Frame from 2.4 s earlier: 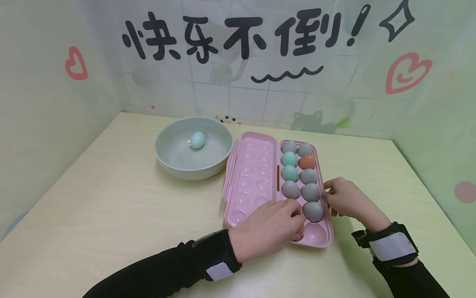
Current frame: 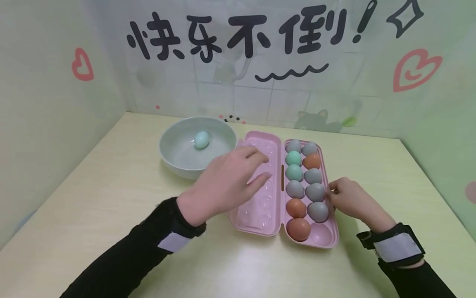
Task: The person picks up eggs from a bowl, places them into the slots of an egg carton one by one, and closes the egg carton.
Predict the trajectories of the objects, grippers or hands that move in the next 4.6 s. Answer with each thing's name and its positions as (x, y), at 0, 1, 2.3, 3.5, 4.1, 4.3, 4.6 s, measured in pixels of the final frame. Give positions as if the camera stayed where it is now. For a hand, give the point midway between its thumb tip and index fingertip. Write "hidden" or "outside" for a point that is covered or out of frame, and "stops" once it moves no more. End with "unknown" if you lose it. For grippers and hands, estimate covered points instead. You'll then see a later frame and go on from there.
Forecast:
pale blue egg: (202, 140) (202, 140) (205, 137) hidden (208, 127) (209, 123) (218, 115)
left hand: (264, 169) (191, 125) (203, 140) (201, 140) (206, 130) (209, 125) (220, 115)

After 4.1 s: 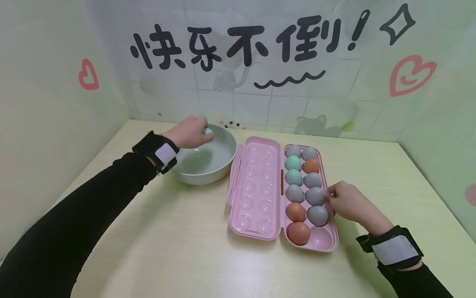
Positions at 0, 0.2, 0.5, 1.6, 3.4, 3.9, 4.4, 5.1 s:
pale blue egg: (208, 132) (210, 129) (218, 121) (256, 142) (332, 230) (327, 242) (325, 239) (321, 235)
pink plastic egg carton: (282, 193) (283, 193) (282, 193) (282, 193) hidden (282, 193) (282, 193) (282, 179)
left hand: (207, 135) (210, 131) (220, 121) (257, 140) (315, 225) (315, 226) (314, 230) (310, 203)

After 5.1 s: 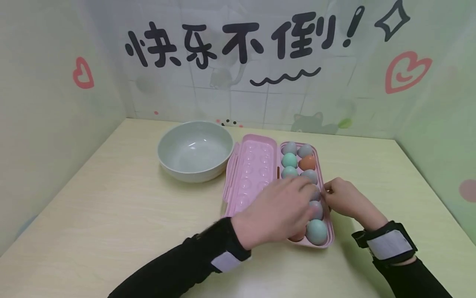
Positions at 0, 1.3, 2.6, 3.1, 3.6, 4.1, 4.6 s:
pink plastic egg carton: (278, 176) (279, 190) (283, 187) (288, 186) (294, 186) (298, 186) (301, 184)
left hand: (305, 200) (236, 172) (239, 166) (248, 155) (263, 151) (274, 160) (292, 182)
right hand: (316, 196) (319, 197) (314, 187) (313, 186) (312, 187) (313, 182) (322, 170)

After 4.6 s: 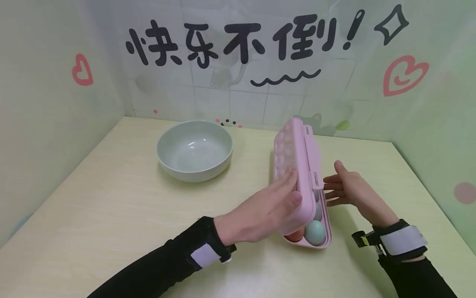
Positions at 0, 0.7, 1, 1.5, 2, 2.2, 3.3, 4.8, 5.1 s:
left hand: (293, 181) (299, 201) (299, 205) (300, 213) (301, 217) (301, 218) unknown
right hand: (321, 171) (322, 171) (322, 171) (320, 172) (316, 173) (316, 174) (310, 178) (308, 179) (307, 180)

